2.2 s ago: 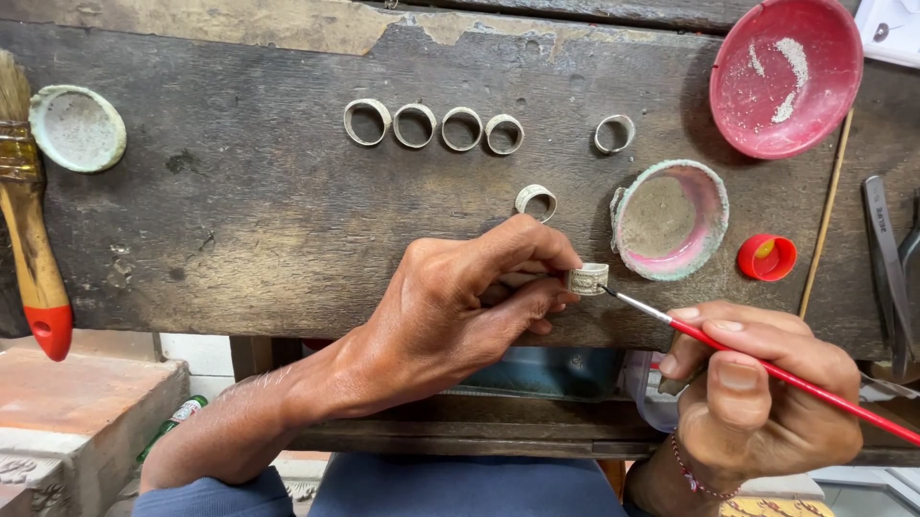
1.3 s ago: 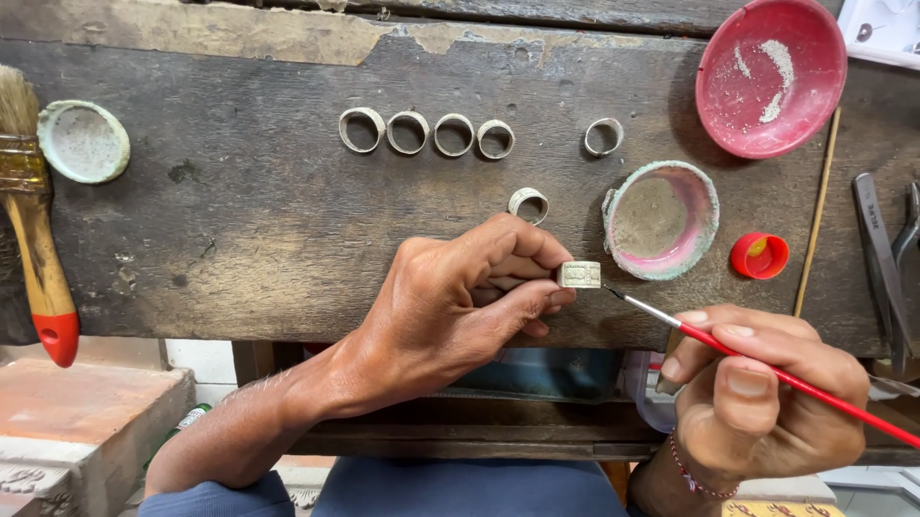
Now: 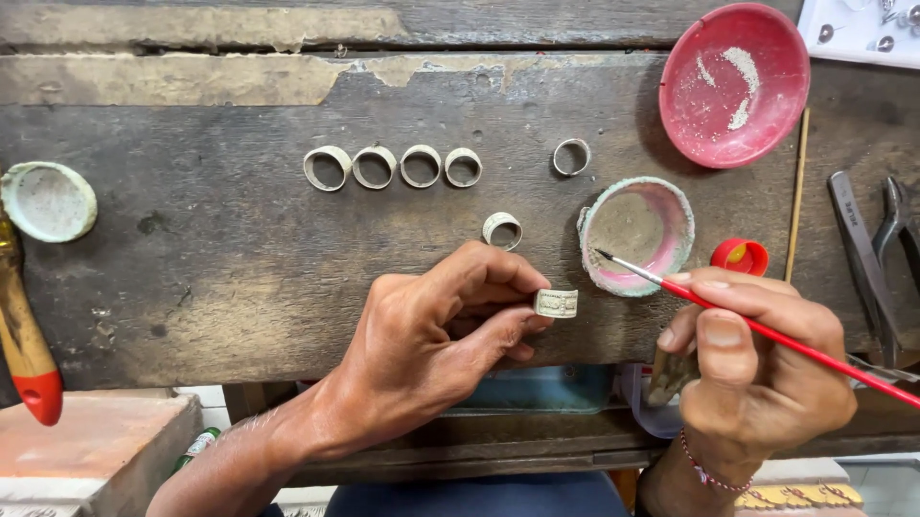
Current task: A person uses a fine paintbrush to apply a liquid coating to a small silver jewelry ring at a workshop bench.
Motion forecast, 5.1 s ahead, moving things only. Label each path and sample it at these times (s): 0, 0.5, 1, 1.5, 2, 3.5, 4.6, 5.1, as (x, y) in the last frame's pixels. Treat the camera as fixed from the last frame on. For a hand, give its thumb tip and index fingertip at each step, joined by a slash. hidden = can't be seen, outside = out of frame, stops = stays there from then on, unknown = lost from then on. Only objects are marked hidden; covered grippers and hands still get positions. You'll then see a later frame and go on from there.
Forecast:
fine red-handled paintbrush: (759, 329) (754, 324) (764, 364) (740, 396) (740, 396) (739, 402) (734, 407) (731, 405)
right hand: (720, 306)/(717, 295) (714, 298)/(713, 289) (744, 345)/(734, 333) (707, 376)/(708, 357) (709, 377)/(710, 358) (716, 382)/(708, 365) (702, 387)/(692, 364) (701, 383)/(694, 363)

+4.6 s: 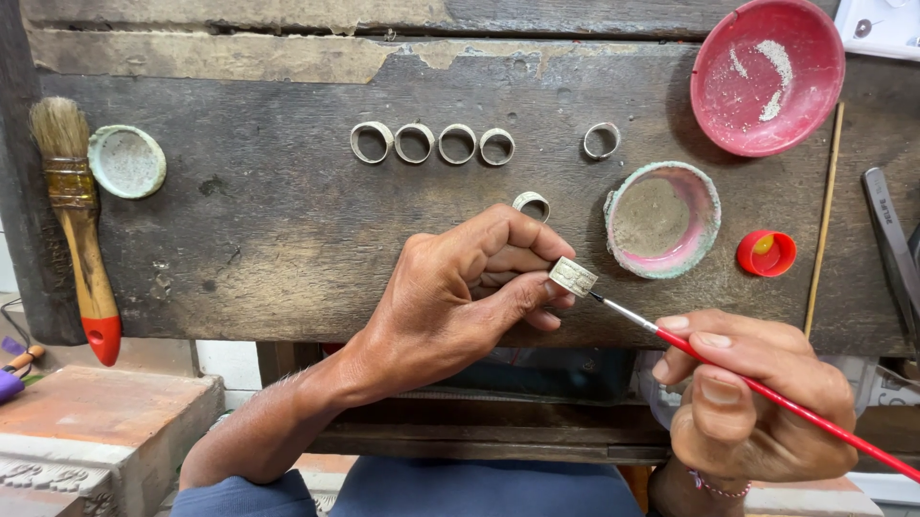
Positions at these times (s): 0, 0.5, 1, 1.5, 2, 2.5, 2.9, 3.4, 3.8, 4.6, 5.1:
fine red-handled paintbrush: (750, 383) (748, 381) (747, 382) (746, 383) (755, 381) (783, 325) (776, 313) (776, 316) (754, 375) (748, 379) (746, 381)
right hand: (718, 361)/(710, 343) (718, 358)/(712, 342) (715, 362)/(718, 347) (716, 364)/(714, 347) (732, 360)/(733, 346) (750, 304)/(752, 288) (731, 287)/(732, 275) (740, 294)/(737, 277) (735, 358)/(734, 342) (716, 355)/(719, 341) (720, 356)/(721, 346)

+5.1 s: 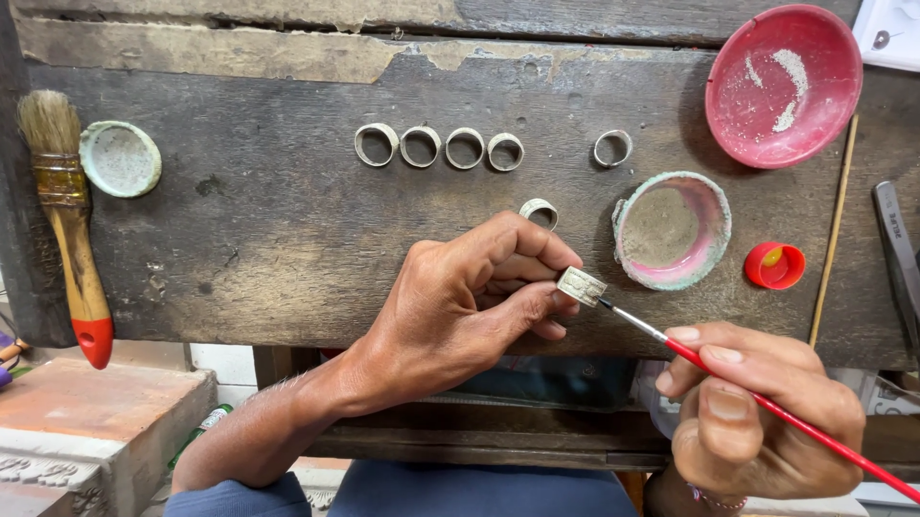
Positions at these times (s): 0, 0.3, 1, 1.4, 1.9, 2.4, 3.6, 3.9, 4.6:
wide patterned silver ring: (582, 287) (582, 287) (581, 287) (581, 289) (594, 289) (572, 293) (564, 289) (560, 274) (558, 271)
fine red-handled paintbrush: (756, 398) (757, 398) (753, 401) (777, 405) (792, 387) (795, 363) (785, 392) (787, 393) (771, 387)
left hand: (562, 295)/(570, 274) (562, 295)/(570, 274) (563, 295)/(570, 272) (564, 294)/(572, 276) (580, 303)/(582, 283) (547, 304)/(559, 280) (553, 294)/(566, 276) (557, 277)/(562, 252) (557, 273)/(556, 245)
right hand: (729, 372)/(731, 360) (732, 373)/(730, 361) (728, 376)/(725, 367) (754, 382)/(755, 372) (778, 372)/(751, 351) (771, 360)/(757, 312) (759, 375)/(773, 354) (760, 375)/(778, 354) (748, 368)/(761, 350)

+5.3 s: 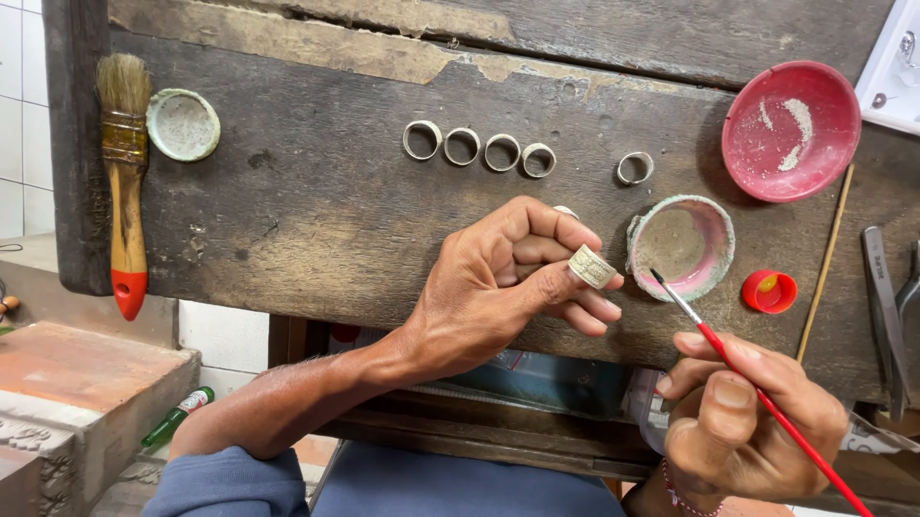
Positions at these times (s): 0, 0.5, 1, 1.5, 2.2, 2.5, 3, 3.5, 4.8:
wide patterned silver ring: (591, 267) (600, 288) stops
fine red-handled paintbrush: (756, 389) (767, 396) (748, 393) (777, 410) (810, 360) (790, 343) (779, 338) (802, 375) (771, 408)
left hand: (591, 270)/(590, 250) (589, 292)/(597, 271) (594, 303)/(600, 283) (586, 294)/(597, 282) (589, 292)/(601, 278) stops
right hand: (732, 368)/(728, 339) (745, 379)/(761, 358) (723, 355)/(731, 344) (768, 407)/(764, 343) (784, 335)/(771, 323) (759, 317)/(751, 309) (749, 313)/(743, 301) (796, 367)/(780, 353) (739, 387)/(737, 365)

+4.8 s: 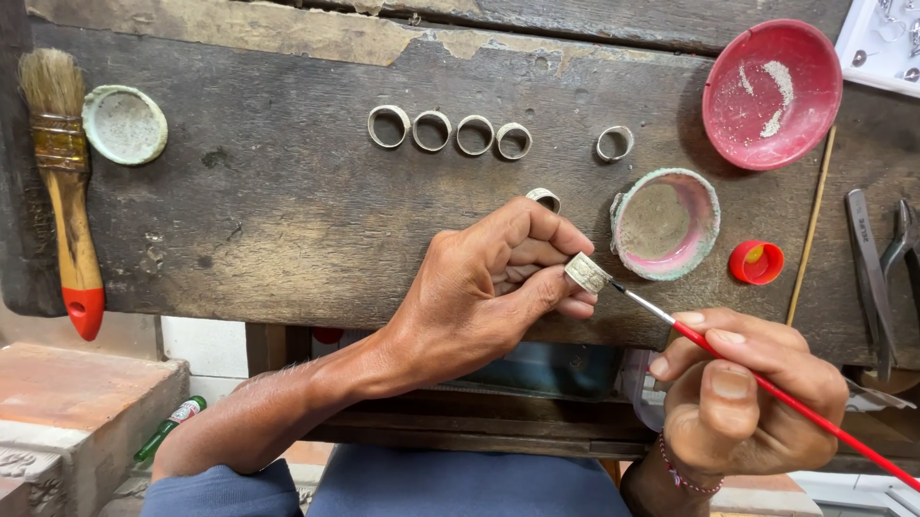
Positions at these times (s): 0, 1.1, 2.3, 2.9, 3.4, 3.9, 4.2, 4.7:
wide patterned silver ring: (586, 274) (588, 273) (591, 271) (588, 291) (586, 302) (614, 301) (617, 292) (626, 295)
fine red-handled paintbrush: (760, 382) (758, 380) (758, 377) (715, 339) (683, 340) (693, 348) (689, 348) (701, 343)
left hand: (574, 276)/(581, 257) (578, 276)/(579, 258) (579, 276)/(584, 259) (587, 291)/(591, 277) (585, 302)/(591, 286) (582, 304)/(578, 286) (591, 318)/(587, 294) (590, 334)/(600, 301)
right hand: (727, 363)/(724, 340) (725, 361)/(721, 339) (729, 359)/(724, 341) (647, 328)/(677, 312) (611, 323)/(643, 320) (617, 335)/(647, 334) (624, 333)/(642, 328) (641, 339)/(654, 336)

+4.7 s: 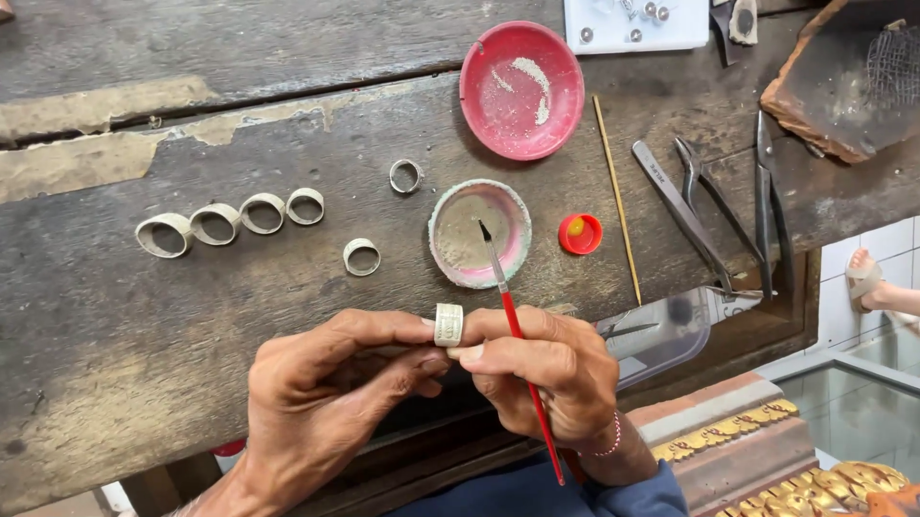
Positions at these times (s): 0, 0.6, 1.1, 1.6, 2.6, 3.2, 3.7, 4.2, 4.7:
wide patterned silver ring: (448, 325) (439, 316) (430, 307) (414, 301) (416, 299) (416, 298) (411, 302) stops
fine red-handled paintbrush: (520, 349) (511, 355) (507, 355) (591, 347) (587, 277) (594, 274) (598, 344) (585, 347) (580, 344)
left hand: (433, 372)/(431, 337) (419, 350)/(422, 316) (412, 345)/(410, 320) (418, 339)/(405, 326) (417, 338)/(407, 321) (421, 336)/(408, 324) (419, 338)/(404, 331) stops
right hand: (469, 365)/(477, 359) (473, 365)/(471, 353) (472, 369)/(469, 355) (572, 339)/(569, 281) (556, 270)/(561, 262) (570, 266)/(567, 259) (588, 344)/(590, 326) (556, 341)/(563, 322) (548, 337)/(559, 321)

